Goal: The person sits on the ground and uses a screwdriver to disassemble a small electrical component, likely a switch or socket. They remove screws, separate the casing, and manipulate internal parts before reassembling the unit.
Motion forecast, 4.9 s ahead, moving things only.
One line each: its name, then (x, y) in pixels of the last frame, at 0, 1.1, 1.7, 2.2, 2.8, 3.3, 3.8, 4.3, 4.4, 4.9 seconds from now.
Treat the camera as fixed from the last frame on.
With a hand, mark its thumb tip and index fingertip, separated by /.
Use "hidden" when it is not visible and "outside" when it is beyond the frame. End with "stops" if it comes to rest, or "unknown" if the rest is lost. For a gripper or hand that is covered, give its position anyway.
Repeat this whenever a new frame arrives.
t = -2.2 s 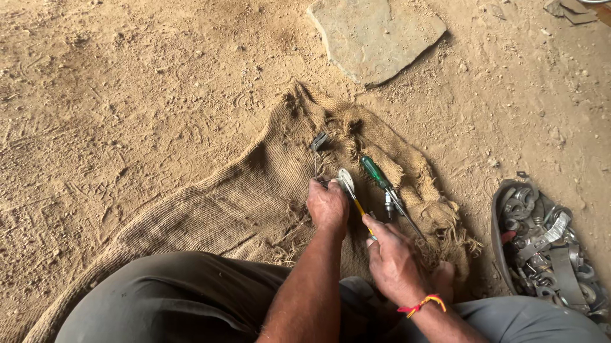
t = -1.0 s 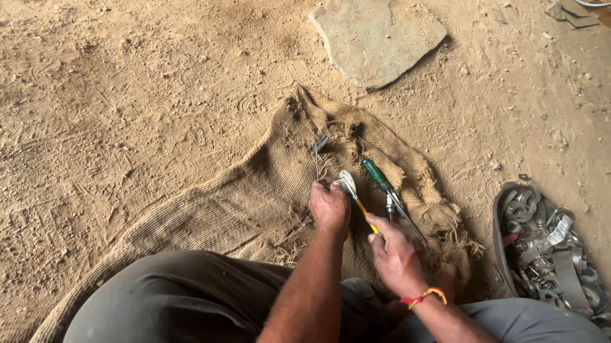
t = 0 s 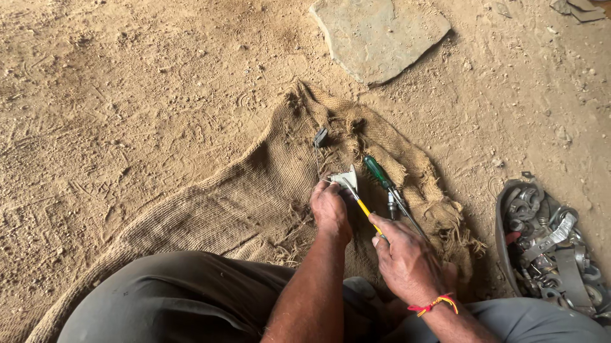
yellow and green screwdriver: (368, 214) (369, 212) (375, 205) (378, 205) (380, 202) (382, 203) (388, 208) stops
left hand: (335, 188)/(331, 173) (345, 191)/(339, 171) (337, 181)/(337, 172) (347, 183)/(345, 172) (349, 191)/(339, 170) (344, 190)/(342, 172) (347, 190)/(346, 176) (348, 191)/(349, 175) (349, 191)/(349, 175) (349, 191)/(348, 181)
right hand: (377, 239)/(374, 214) (383, 239)/(377, 213) (388, 234)/(383, 208) (389, 232)/(385, 207) (398, 232)/(388, 205) (404, 228)/(393, 208) (394, 226)/(389, 204) (400, 236)/(393, 216) (403, 239)/(397, 219) (396, 230)/(392, 213)

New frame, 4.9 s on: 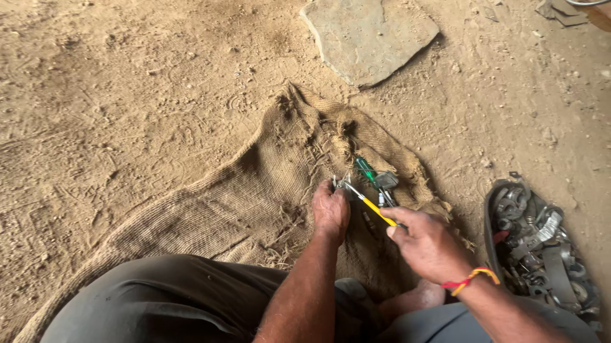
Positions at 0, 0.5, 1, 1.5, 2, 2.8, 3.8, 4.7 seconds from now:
yellow and green screwdriver: (378, 212) (375, 214) (374, 213) (371, 207) (380, 220) (376, 215) (396, 211) (395, 192)
left hand: (342, 191)/(341, 182) (342, 192)/(335, 181) (342, 193)/(336, 179) (345, 189)/(328, 174) (344, 192)/(334, 172) (344, 194)/(331, 175) (347, 198)/(345, 186) (352, 205)/(353, 187)
right hand: (388, 230)/(385, 213) (382, 232)/(379, 214) (381, 227)/(377, 210) (378, 222)/(375, 204) (390, 239)/(387, 222) (384, 232)/(379, 214) (409, 229)/(403, 208) (418, 202)/(402, 190)

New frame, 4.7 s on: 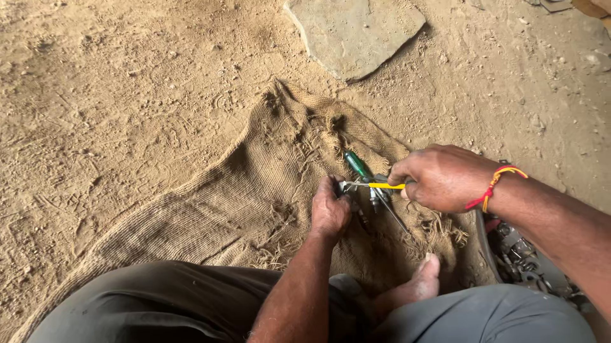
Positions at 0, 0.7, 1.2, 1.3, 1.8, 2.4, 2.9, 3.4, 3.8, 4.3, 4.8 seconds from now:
yellow and green screwdriver: (386, 186) (386, 183) (381, 182) (383, 185) (402, 172) (409, 144) stops
fuel level sender unit with black float arm: (342, 188) (343, 187) (342, 187) (343, 185) (339, 180) (382, 184) (379, 172) (379, 174) (368, 182) (342, 173) (343, 161)
small metal cover: hidden hidden hidden hidden hidden hidden hidden hidden (369, 174) (347, 168) (345, 158)
left hand: (345, 201)/(345, 182) (344, 201)/(345, 182) (342, 199)/(339, 178) (343, 199)/(337, 174) (341, 188)/(332, 163) (380, 183)/(385, 163) (385, 175)/(383, 156) (383, 180)/(382, 159) (370, 166)/(348, 141) (326, 151)/(338, 160) (327, 133)/(340, 144)
right hand: (410, 195)/(393, 184) (404, 193)/(394, 181) (404, 189)/(389, 181) (400, 192)/(387, 182) (403, 184)/(412, 161) (389, 159)/(381, 161) (393, 155)/(382, 156) (387, 157)/(377, 158) (388, 154)/(370, 156) (363, 156)/(347, 153) (355, 179)/(358, 145)

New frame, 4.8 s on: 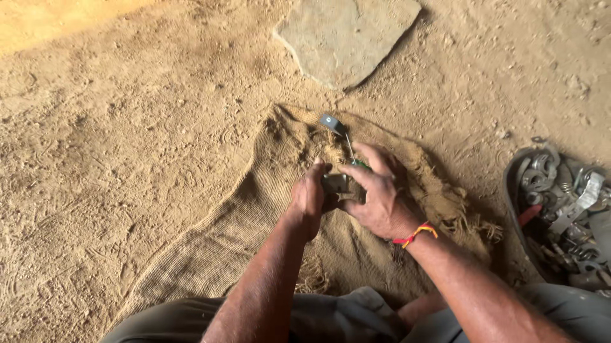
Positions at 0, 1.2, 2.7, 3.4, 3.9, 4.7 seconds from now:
fuel level sender unit with black float arm: (333, 186) (328, 163) (391, 169) (385, 167) (388, 171) (369, 176)
small metal cover: (335, 183) (374, 183) hidden hidden hidden hidden
left hand: (313, 162)/(333, 167) (295, 148)/(324, 154) (387, 201)/(391, 163) (387, 198)/(380, 149) (388, 205)/(387, 150) (376, 198)/(380, 154)
right hand: (346, 202)/(342, 169) (378, 190)/(383, 175) (446, 142)/(433, 135) (459, 141)/(444, 141) (451, 138)/(425, 131) (450, 140)/(418, 135)

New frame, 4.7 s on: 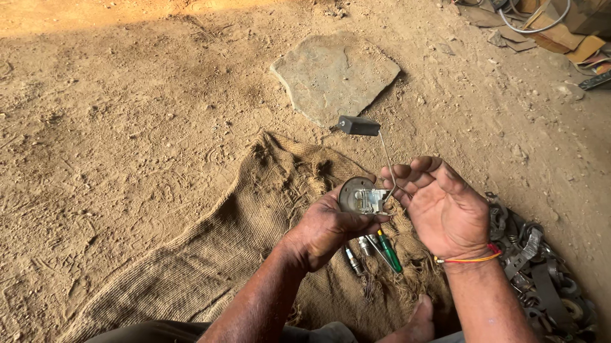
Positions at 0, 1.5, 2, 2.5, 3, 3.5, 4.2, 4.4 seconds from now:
fuel level sender unit with black float arm: (365, 199) (366, 197) (373, 196) (378, 194) (363, 189) (354, 181) (357, 187) (352, 188)
left hand: (371, 221)/(375, 180) (375, 227)/(365, 177) (374, 227)/(360, 173) (378, 222)/(369, 163) (362, 208)/(362, 158) (351, 200)/(349, 151) (346, 195)/(350, 170) (356, 194)/(351, 175)
right hand: (446, 172)/(416, 165) (412, 183)/(394, 159) (424, 177)/(407, 166) (417, 184)/(413, 152) (414, 197)/(414, 186) (400, 217)/(402, 206) (407, 187)/(407, 181) (403, 186)/(401, 182)

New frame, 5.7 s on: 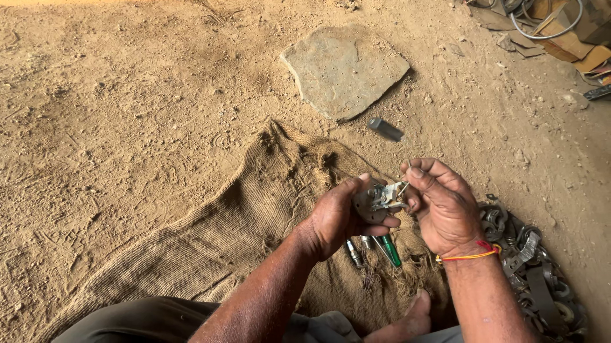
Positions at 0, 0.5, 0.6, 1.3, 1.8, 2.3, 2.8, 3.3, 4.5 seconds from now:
fuel level sender unit with black float arm: (379, 199) (377, 197) (376, 198) (358, 183) (361, 176) (380, 178) (389, 177) (393, 178) (369, 161)
left hand: (359, 173)/(388, 191) (353, 165)/(387, 185) (353, 164)/(388, 186) (331, 154)/(366, 167) (334, 157)/(354, 154) (357, 169)/(365, 158) (373, 181)/(371, 162) (368, 176)/(380, 173) (365, 172)/(371, 165)
right hand: (417, 173)/(413, 167) (419, 177)/(417, 169) (417, 175)/(415, 170) (411, 172)/(405, 163) (395, 180)/(387, 173) (416, 170)/(409, 165) (425, 166)/(412, 164) (423, 167)/(418, 164) (364, 199)/(387, 149)

